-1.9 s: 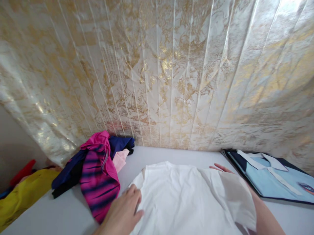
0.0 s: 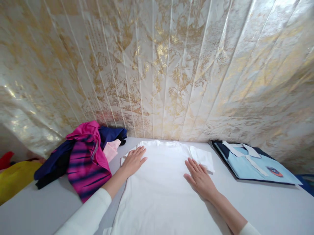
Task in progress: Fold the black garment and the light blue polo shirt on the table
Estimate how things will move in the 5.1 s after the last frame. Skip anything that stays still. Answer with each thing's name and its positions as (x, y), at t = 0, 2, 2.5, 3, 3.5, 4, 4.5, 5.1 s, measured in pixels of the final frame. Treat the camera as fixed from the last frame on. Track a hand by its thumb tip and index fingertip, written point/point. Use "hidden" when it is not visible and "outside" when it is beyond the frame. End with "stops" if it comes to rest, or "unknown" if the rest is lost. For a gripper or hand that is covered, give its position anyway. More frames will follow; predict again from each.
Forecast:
white T-shirt with pink print: (164, 191) (170, 197) (171, 197) (168, 191) (176, 126) (176, 134) (169, 110) (168, 176)
left hand: (146, 157)/(147, 150) outside (113, 230)/outside (98, 234)/(105, 229) (131, 115)/(131, 112) (123, 102)/(127, 94) (123, 63)/(123, 68) (132, 179)/(129, 179)

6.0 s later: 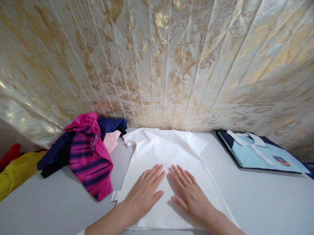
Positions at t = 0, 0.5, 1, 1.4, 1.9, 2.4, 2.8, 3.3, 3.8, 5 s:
white T-shirt with pink print: (168, 166) (171, 174) (164, 171) (169, 171) (169, 176) stops
left hand: (161, 190)/(166, 172) (159, 202)/(166, 180) (213, 218)/(215, 200) (223, 220)/(226, 211) (214, 212)/(216, 198) (168, 158)/(173, 153) (158, 147)/(155, 139) (161, 138)/(163, 135) (158, 137)/(154, 131) (152, 175)/(153, 160)
right hand: (175, 194)/(171, 172) (189, 195)/(187, 173) (205, 144)/(206, 144) (209, 136)/(205, 134) (179, 157)/(180, 147) (178, 146)/(181, 139) (178, 153)/(182, 144) (172, 139)/(174, 134) (180, 137)/(185, 132) (182, 172)/(182, 158)

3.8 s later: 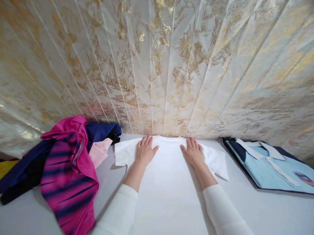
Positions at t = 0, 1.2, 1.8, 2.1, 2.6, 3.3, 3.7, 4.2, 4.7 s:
white T-shirt with pink print: (168, 184) (168, 184) (168, 184) (168, 184) (168, 184) (176, 214) (167, 190) stops
left hand: (157, 146)/(153, 138) (149, 199)/(150, 178) outside/(150, 214) outside/(148, 226) outside outside outside outside outside
right hand: (182, 145)/(188, 139) (186, 193)/(186, 173) outside/(186, 214) outside/(197, 217) outside outside outside (128, 182)/(132, 163) (123, 170)/(131, 153)

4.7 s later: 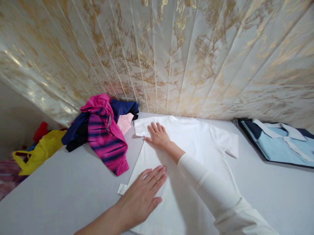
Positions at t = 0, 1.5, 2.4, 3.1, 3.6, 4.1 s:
left hand: (160, 196)/(170, 177) (210, 221)/(216, 195) (182, 180)/(183, 161) (177, 135)/(176, 128) (166, 125)/(164, 119) (167, 130)/(168, 123)
right hand: (144, 138)/(149, 126) (200, 160)/(198, 145) (194, 177)/(193, 156) (188, 137)/(184, 130) (197, 129)/(201, 123) (196, 131)/(199, 126)

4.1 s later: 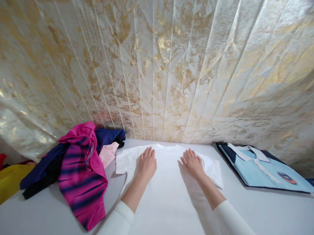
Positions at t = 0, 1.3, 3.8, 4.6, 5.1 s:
white T-shirt with pink print: (168, 189) (168, 189) (172, 195) (172, 188) (178, 190)
left hand: (154, 158)/(155, 150) (150, 167)/(150, 156) unknown
right hand: (182, 158)/(185, 151) (179, 171)/(181, 160) (163, 158)/(165, 164) (169, 164)/(167, 161) (171, 224)/(162, 211)

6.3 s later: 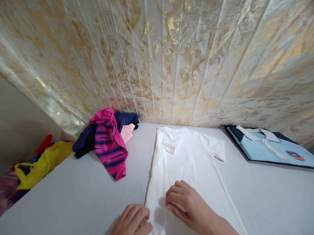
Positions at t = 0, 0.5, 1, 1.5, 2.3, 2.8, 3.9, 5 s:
white T-shirt with pink print: hidden (179, 169) (178, 168) (179, 164) (176, 162) (176, 158) (179, 159) (178, 157)
right hand: (169, 204)/(168, 210) (175, 140)/(176, 136) (173, 135)/(174, 134) (175, 129)/(174, 130) (156, 128)/(157, 129) (159, 127)/(158, 125) (173, 137)/(176, 130) (178, 130)/(177, 131)

